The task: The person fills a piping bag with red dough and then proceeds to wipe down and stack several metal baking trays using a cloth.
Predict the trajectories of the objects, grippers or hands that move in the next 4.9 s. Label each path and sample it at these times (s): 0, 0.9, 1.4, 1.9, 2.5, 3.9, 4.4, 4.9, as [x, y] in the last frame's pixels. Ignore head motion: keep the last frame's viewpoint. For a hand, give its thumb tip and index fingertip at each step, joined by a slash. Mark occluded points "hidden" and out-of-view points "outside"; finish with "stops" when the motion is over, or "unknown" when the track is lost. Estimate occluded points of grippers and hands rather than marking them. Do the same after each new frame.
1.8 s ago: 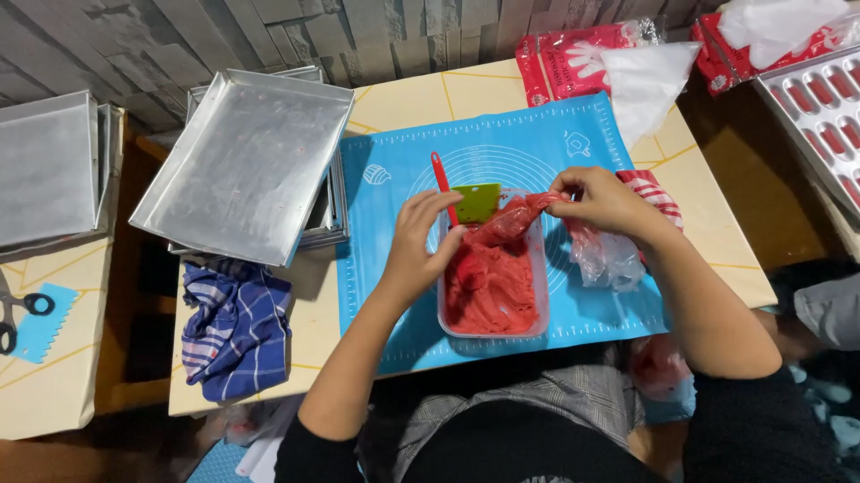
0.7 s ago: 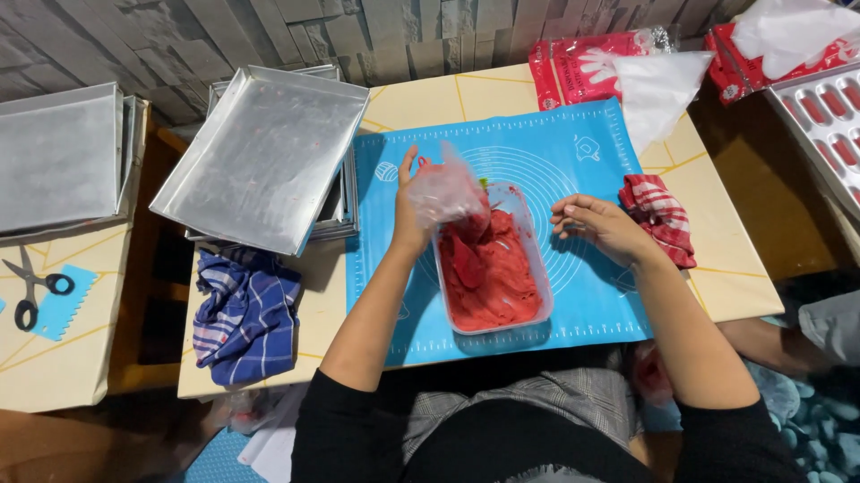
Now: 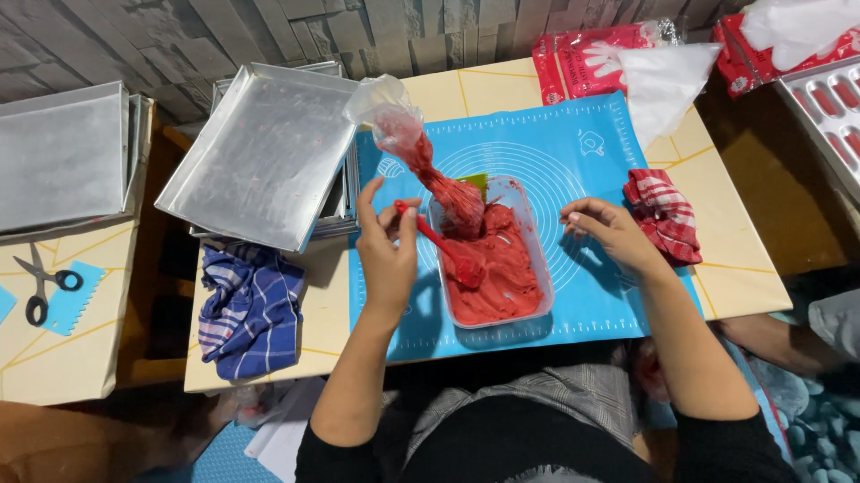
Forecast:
piping bag of red dough: [430, 174] [426, 183] [410, 193] [415, 204] [400, 192] [406, 190] [420, 181] [452, 183]
red spatula: [441, 243] [509, 267] [479, 219] [486, 227] [469, 229] [500, 217] [508, 217] [494, 250]
left hand: [410, 214]/[379, 177] [425, 179]/[429, 172] [417, 187]/[422, 184] [411, 180]/[427, 161] [389, 171]/[408, 173] [395, 170]/[421, 183] [429, 170]/[447, 174] [452, 192]/[455, 191]
right hand: [573, 216]/[563, 211] [557, 257]/[544, 267] [510, 225]/[508, 230] [516, 228]/[524, 239] [516, 226]/[522, 237] [542, 219]/[531, 217] [552, 206]/[563, 224] [531, 256]/[531, 267]

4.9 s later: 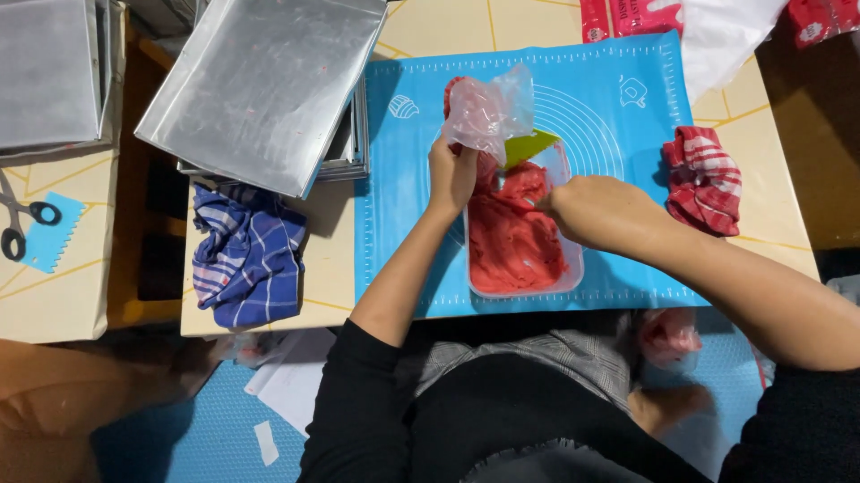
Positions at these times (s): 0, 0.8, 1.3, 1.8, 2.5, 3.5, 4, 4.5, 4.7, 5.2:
piping bag of red dough: [481, 123] [449, 112] outside stops
red spatula: [521, 203] [508, 218] [519, 208] [523, 209] [653, 25] stops
plastic tub of red dough: [521, 225] [521, 225] [521, 225] [521, 225] [559, 179] [614, 95] stops
red checked cloth: [701, 181] [701, 181] [701, 181] [701, 181] [701, 181] [701, 181] [749, 141] [740, 148] [742, 152] [822, 164]
metal baking tray: [263, 85] [263, 85] [263, 85] [263, 85] [263, 85] [263, 85] [276, 74] [271, 76] [285, 72] [322, 102]
left hand: [479, 134]/[481, 133] [443, 89]/[466, 109] [469, 259]/[432, 221] [482, 269]/[440, 230] [521, 212]/[486, 179] [389, 82]/[382, 67] [185, 105]/[180, 101] [165, 117]/[165, 108] [170, 92]/[173, 97] [181, 162]/[186, 144]
right hand: [562, 212]/[559, 223] [554, 227]/[536, 229] [560, 215]/[542, 216] [571, 218]/[552, 219] [620, 124]/[632, 129] [710, 110]/[711, 101] [699, 155]/[751, 150] [700, 171]/[747, 148] [716, 170]/[747, 155] [815, 170]/[828, 152]

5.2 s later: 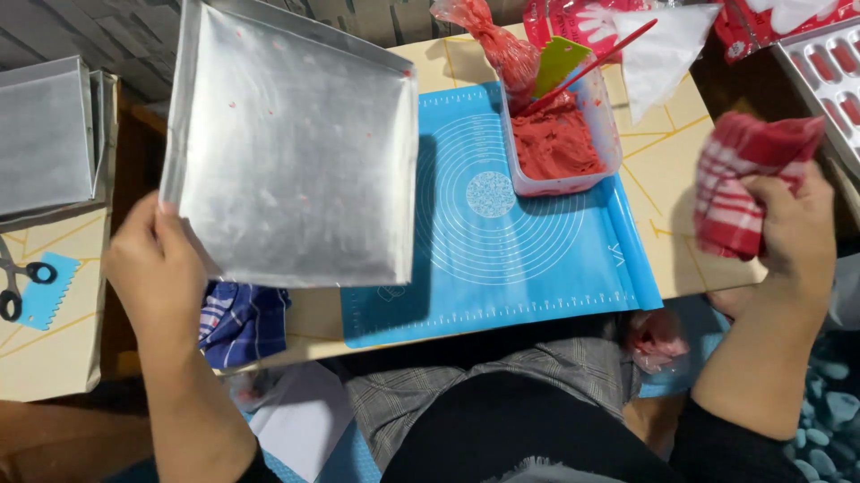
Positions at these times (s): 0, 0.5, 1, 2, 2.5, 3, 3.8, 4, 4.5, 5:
plastic tub of red dough: [559, 131] [559, 131] [559, 131] [559, 131] [559, 131] [571, 121] [616, 124] stops
red checked cloth: [746, 178] [669, 220] [575, 224] [627, 199] [560, 223] [586, 232] [586, 232] [566, 228] [653, 296] [498, 155]
metal baking tray: [296, 152] [430, 280] [443, 262] [463, 247] [475, 243] [474, 244] [472, 244] [471, 246] [464, 244] [494, 249]
left hand: [164, 214]/[169, 198] [338, 341]/[340, 321] [378, 340]/[370, 321] [396, 304]/[381, 274] [408, 297]/[391, 269] [408, 300]/[393, 272] [399, 291]/[378, 265] [393, 263]/[378, 243] [384, 265]/[374, 245] [397, 207]/[389, 196]
right hand: [754, 182]/[763, 166] [668, 229]/[674, 206] [573, 244]/[579, 215] [628, 216]/[636, 198] [576, 252]/[560, 217] [630, 101]/[629, 114] [683, 123]/[699, 113] [579, 274]/[565, 206] [686, 310]/[676, 302] [505, 184]/[511, 152]

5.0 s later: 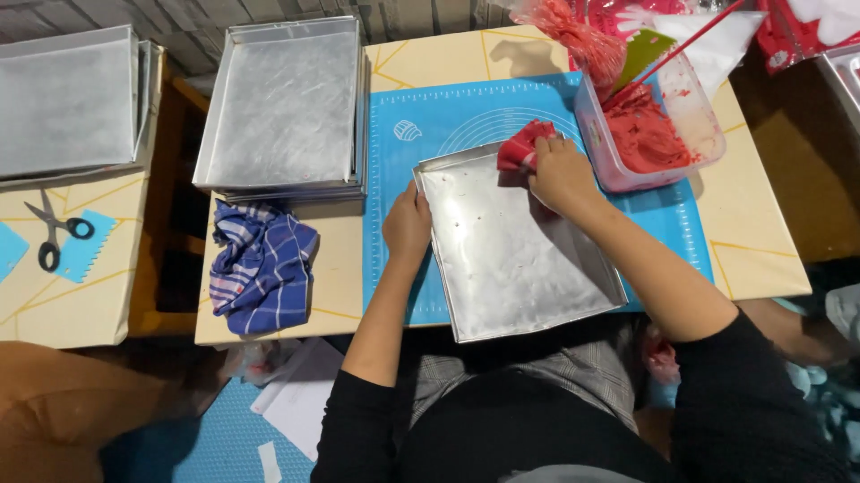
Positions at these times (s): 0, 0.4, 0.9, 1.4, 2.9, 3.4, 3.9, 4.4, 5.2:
red checked cloth: [525, 149] [452, 179] [468, 241] [513, 239] [480, 196] [499, 296] [485, 184] [460, 119] [573, 294]
metal baking tray: [517, 241] [512, 231] [507, 230] [509, 230] [505, 229] [504, 227] [496, 189] [496, 189] [516, 188]
metal baking tray: [282, 105] [282, 105] [282, 105] [282, 105] [282, 105] [282, 105] [282, 105] [283, 107] [235, 87]
left hand: [423, 194]/[415, 182] [425, 198]/[418, 178] [423, 191]/[417, 177] [420, 184]/[414, 173] [424, 178]/[413, 163] [427, 173]/[409, 159] [247, 122]/[241, 106] [208, 145]/[201, 133] [174, 163]/[180, 151]
right hand: [532, 178]/[540, 146] [464, 207]/[444, 170] [481, 253]/[462, 241] [536, 253]/[511, 215] [495, 212]/[483, 187] [520, 298]/[500, 286] [509, 185]/[483, 171] [481, 132]/[462, 110] [594, 313]/[576, 288]

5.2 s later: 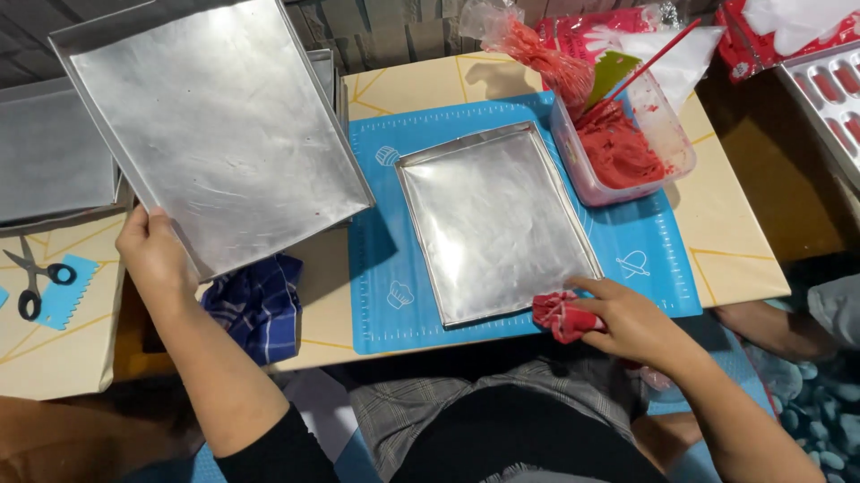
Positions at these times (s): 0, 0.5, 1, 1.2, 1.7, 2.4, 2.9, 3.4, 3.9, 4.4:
red checked cloth: [566, 315] [531, 285] [506, 208] [510, 219] [559, 205] [497, 163] [437, 199] [453, 304] [487, 160] [490, 267]
metal baking tray: [497, 223] [481, 196] [485, 122] [483, 127] [463, 106] stops
metal baking tray: [215, 131] [276, 194] [353, 232] [383, 239] [431, 252] [482, 240] stops
left hand: [155, 213]/[161, 199] [226, 292]/[221, 275] [283, 311]/[280, 292] [309, 307]/[304, 289] [353, 300]/[349, 284] [407, 253]/[410, 249] [405, 251]/[409, 244] [404, 252]/[408, 243] [408, 252]/[411, 246] [410, 252]/[413, 249]
right hand: [588, 335]/[568, 310] [556, 307]/[539, 264] [522, 224]/[512, 196] [531, 233]/[513, 206] [576, 227]/[570, 209] [498, 185]/[510, 159] [459, 219]/[432, 191] [472, 308]/[435, 298] [516, 175]/[489, 150] [509, 280]/[481, 264]

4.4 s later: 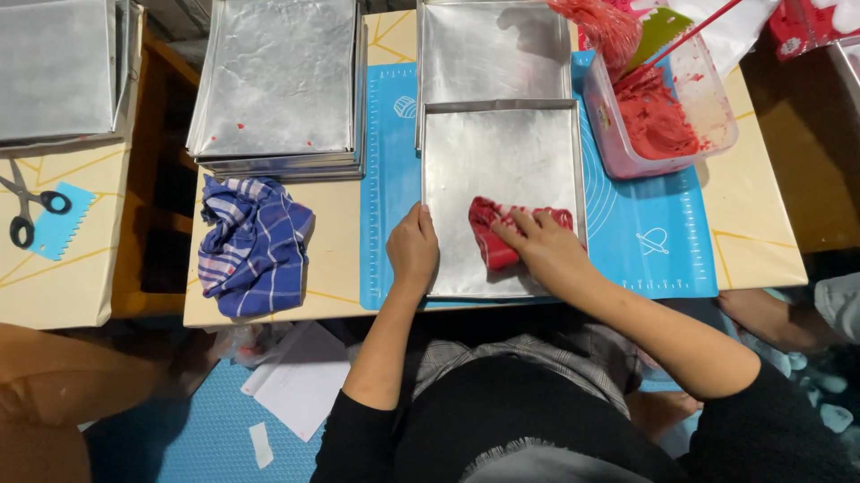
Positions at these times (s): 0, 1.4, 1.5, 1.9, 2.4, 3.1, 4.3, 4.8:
red checked cloth: [504, 231] [522, 233] [507, 236] [492, 202] [478, 261] [608, 224] [612, 230] [610, 219]
metal baking tray: [501, 200] [502, 197] [504, 198] [501, 192] [504, 196] [473, 120] [482, 76] [476, 77]
left hand: [423, 208]/[425, 206] [422, 207]/[426, 208] [421, 207]/[427, 209] [420, 207]/[426, 207] [424, 206]/[427, 203] [392, 164]/[398, 164] [420, 113]/[408, 110] [289, 77]/[289, 68]
right hand: [522, 245]/[495, 226] [544, 265]/[524, 230] [523, 260]/[509, 229] [525, 228]/[497, 199] [480, 284]/[465, 280] [643, 248]/[595, 228] [612, 241]/[605, 225] [614, 221]/[613, 219]

